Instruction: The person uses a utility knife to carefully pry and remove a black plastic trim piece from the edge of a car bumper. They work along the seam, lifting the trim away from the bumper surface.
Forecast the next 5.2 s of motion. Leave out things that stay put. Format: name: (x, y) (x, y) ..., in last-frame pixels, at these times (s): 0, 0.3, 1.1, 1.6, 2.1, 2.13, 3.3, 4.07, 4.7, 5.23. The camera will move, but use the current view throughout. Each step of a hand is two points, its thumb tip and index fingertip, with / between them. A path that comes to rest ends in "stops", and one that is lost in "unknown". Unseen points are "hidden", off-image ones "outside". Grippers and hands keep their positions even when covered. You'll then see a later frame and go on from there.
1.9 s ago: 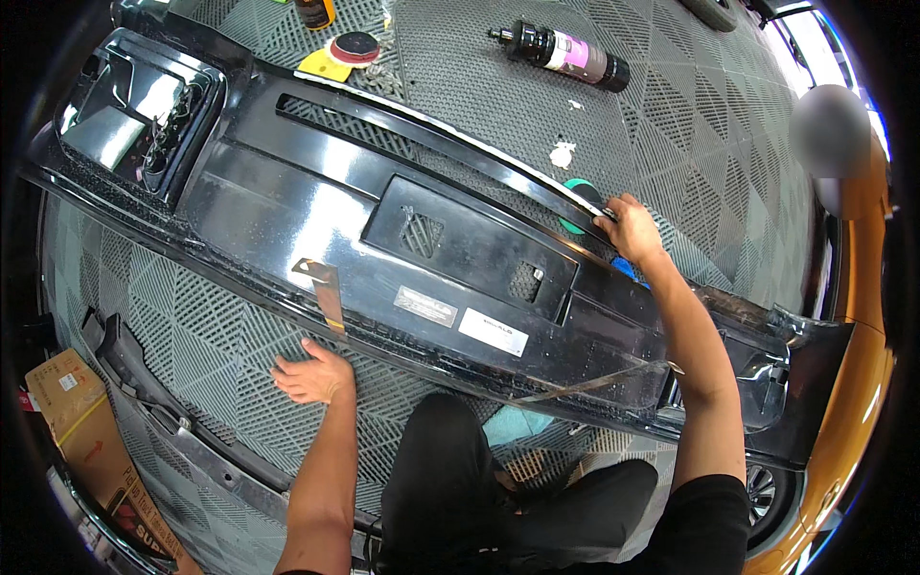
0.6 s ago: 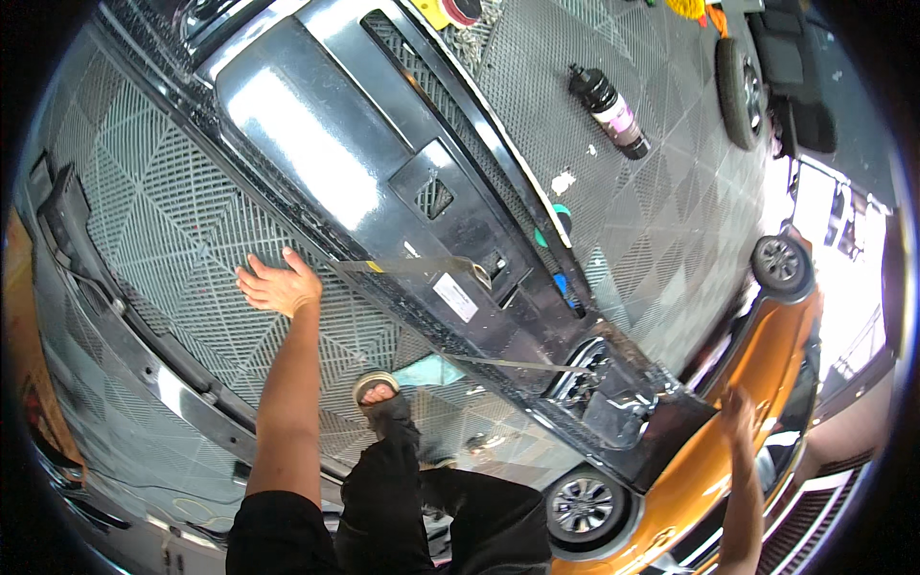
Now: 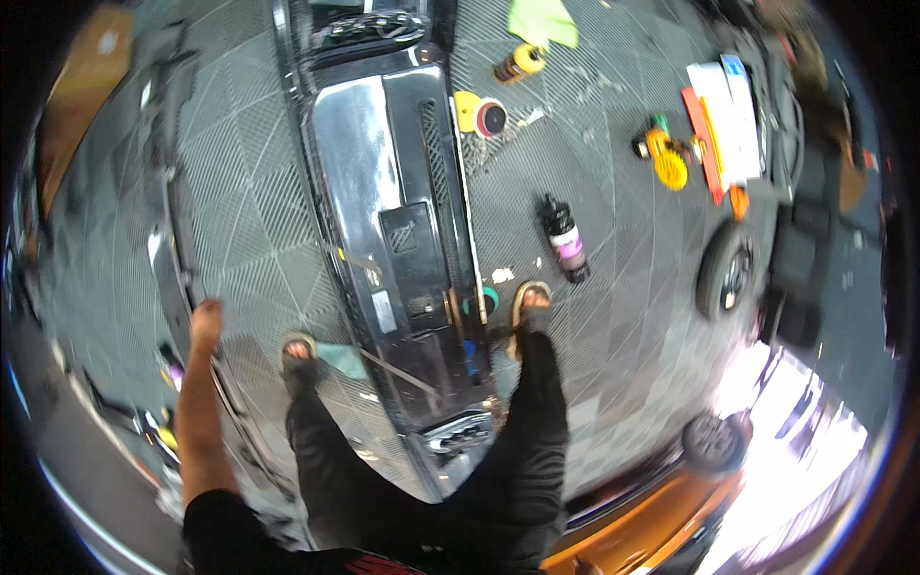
white utility knife: hidden (699, 347) (729, 268) (644, 260) (507, 318) (504, 321) (493, 341) (493, 325) (493, 340) (493, 339)
left hand: (218, 310)/(218, 308) (305, 546)/(299, 551) (555, 475)/(565, 472) (603, 449)/(609, 443) (516, 363)/(509, 358) (511, 361)/(504, 356) (495, 352)/(485, 351) (495, 350)/(485, 348) (487, 367)/(477, 367) (486, 365)/(478, 367)
right hand: (581, 472)/(581, 470) (696, 356)/(691, 352) (727, 284)/(723, 270) (657, 278)/(637, 250) (514, 320)/(506, 314) (511, 324)/(503, 319) (500, 344)/(486, 341) (498, 330)/(485, 324) (497, 346)/(486, 340) (497, 345)/(486, 337)

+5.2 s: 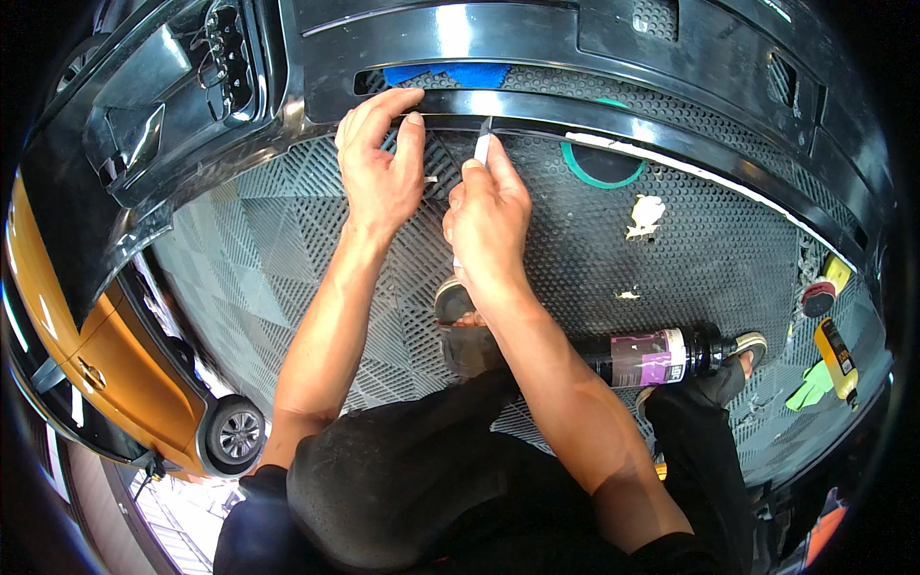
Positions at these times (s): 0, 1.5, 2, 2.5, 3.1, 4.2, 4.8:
white utility knife: (480, 152) (525, 156) (543, 156) (549, 161) (560, 160) (646, 190) (583, 181)
left hand: (416, 118)/(417, 96) (451, 110)/(452, 86) (453, 111)/(455, 87) (509, 121)/(515, 100) (504, 114)/(510, 96) (567, 197)/(557, 188) (529, 189)/(532, 167)
right hand: (469, 160)/(479, 136) (519, 160)/(523, 140) (532, 162)/(537, 139) (542, 165)/(548, 145) (556, 168)/(553, 144) (637, 210)/(638, 180) (579, 199)/(585, 161)

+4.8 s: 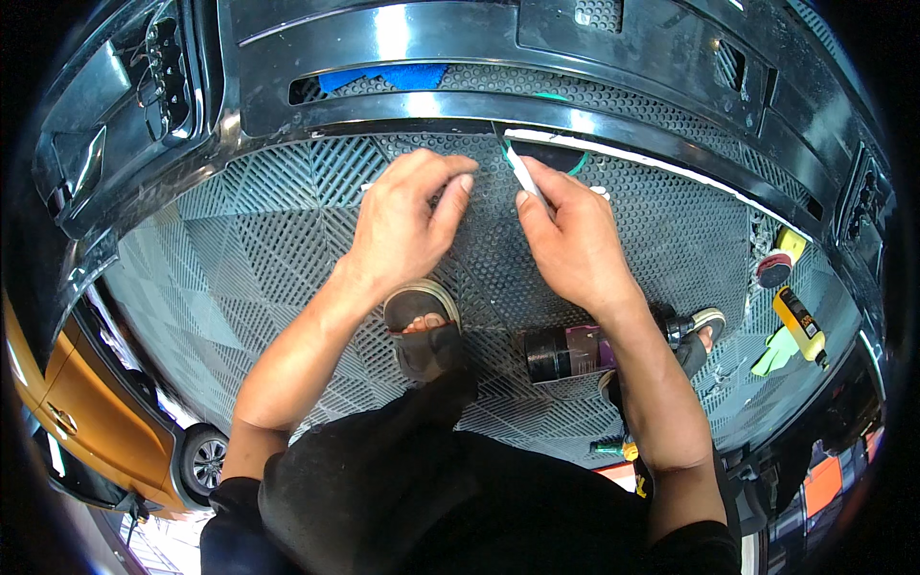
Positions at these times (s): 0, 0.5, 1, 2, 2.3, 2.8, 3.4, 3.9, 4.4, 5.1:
white utility knife: (525, 177) (495, 165) (487, 172) (470, 206) (474, 209) (485, 212) (502, 213) (502, 216) (530, 213) (545, 171)
left hand: (469, 189)/(472, 166) (446, 167)/(446, 132) (460, 178)/(462, 133) (456, 182)/(462, 131) (460, 192)/(471, 130) (472, 195)/(481, 131) (491, 198)/(491, 135) (482, 193)/(490, 135) (482, 176)/(490, 136) (485, 146)/(497, 125)
right hand: (522, 196)/(526, 157) (501, 188)/(502, 154) (489, 197)/(495, 151) (468, 184)/(470, 154) (472, 184)/(479, 154) (486, 185)/(490, 154) (501, 193)/(502, 160) (504, 185)/(484, 159) (531, 188)/(505, 163) (567, 193)/(549, 175)

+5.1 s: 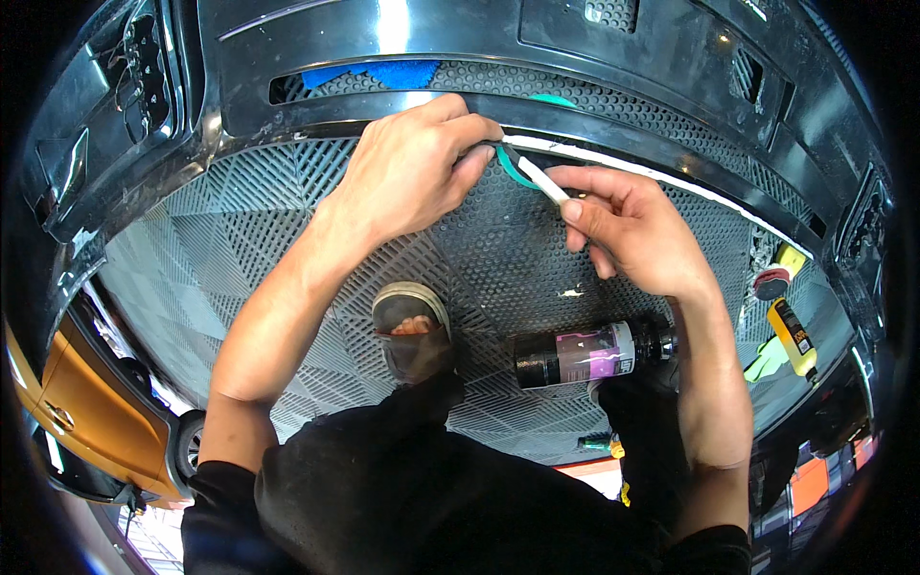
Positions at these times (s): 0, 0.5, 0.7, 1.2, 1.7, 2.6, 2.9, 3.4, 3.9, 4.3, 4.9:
white utility knife: (543, 181) (583, 166) (535, 164) (528, 157) (532, 155) (556, 161) (533, 158) (551, 158) (565, 161) (594, 174) (570, 169)
white adhesive tape strip: (668, 178) (668, 178) (668, 178) (668, 178) (668, 178) (668, 178) (668, 178) (668, 178) (668, 178) (632, 167) (623, 163)
left hand: (480, 152)/(494, 129) (430, 124)/(424, 132) (463, 209)/(447, 216) (470, 126)/(496, 146) (467, 126)/(492, 145) (466, 127)/(495, 145) (466, 127)/(497, 145) (465, 127)/(493, 142) (481, 149)/(489, 171) (488, 140)/(485, 123) (508, 127)/(506, 118)
right hand: (566, 208)/(548, 184) (602, 194)/(586, 148) (576, 206)/(549, 159) (578, 198)/(546, 151) (583, 193)/(546, 148) (616, 198)/(569, 151) (592, 194)/(551, 150) (614, 194)/(565, 147) (618, 195)/(579, 149) (629, 204)/(600, 162) (615, 205)/(584, 161)

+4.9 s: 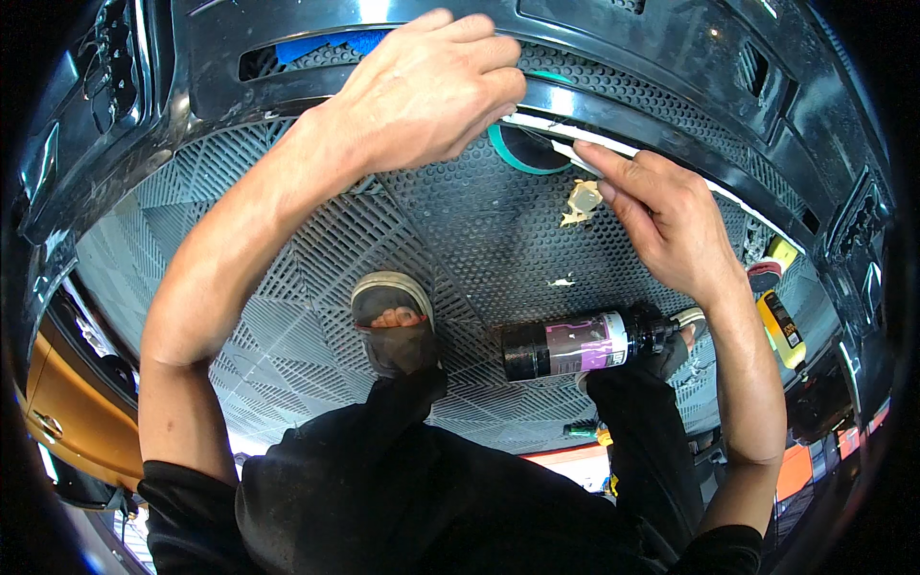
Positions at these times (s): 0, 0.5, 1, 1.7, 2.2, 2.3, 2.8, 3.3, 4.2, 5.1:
white utility knife: (568, 152) (548, 144) (552, 150) (544, 144) (539, 139) (541, 139) (549, 140) (557, 142) (566, 143) (628, 162)
white adhesive tape strip: (625, 148) (605, 141) (622, 149) (612, 144) (605, 142) (604, 141) (608, 142) (556, 128) (565, 131) (614, 144)
right hand: (616, 192)/(585, 144) (594, 177)/(562, 133) (606, 189)/(568, 139) (597, 182)/(562, 137) (600, 179)/(560, 131) (601, 177)/(561, 130) (607, 176)/(566, 129) (620, 176)/(576, 132) (626, 175)/(584, 131) (665, 195)/(636, 152)

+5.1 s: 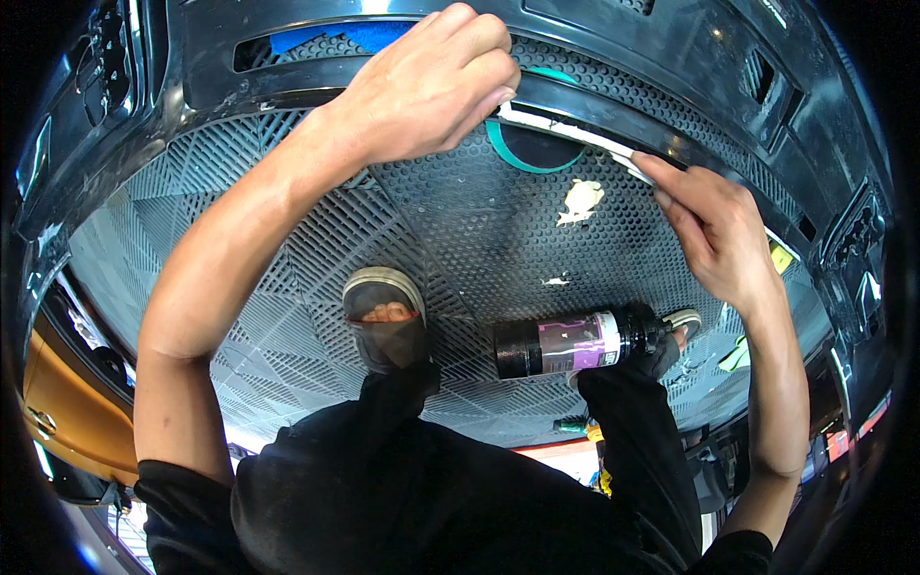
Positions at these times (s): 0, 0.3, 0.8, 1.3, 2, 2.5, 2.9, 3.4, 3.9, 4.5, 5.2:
white utility knife: (628, 164) (558, 141) (543, 138) (553, 142) (549, 137) (549, 137) (586, 150) (548, 137) (574, 149) (548, 142) (573, 149)
white adhesive tape strip: (615, 147) (618, 146) (604, 143) (615, 146) (610, 143) (547, 123) (637, 153) (610, 146) (628, 155) (629, 154) (637, 161)
left hand: (505, 93)/(510, 80) (504, 95)/(509, 79) (504, 93)/(507, 78) (505, 93)/(510, 76) (510, 94)/(515, 77) (507, 90)/(510, 73) (507, 88)/(509, 72) (513, 83)/(519, 66) (510, 84)/(509, 69) (513, 79)/(514, 67) (521, 78)/(523, 67)
right hand: (664, 199)/(637, 154) (615, 185)/(578, 135) (596, 178)/(561, 129) (615, 184)/(574, 132) (605, 179)/(567, 129) (610, 177)/(570, 128) (642, 190)/(605, 140) (604, 186)/(567, 132) (623, 199)/(593, 145) (601, 193)/(570, 136) (617, 200)/(591, 144)

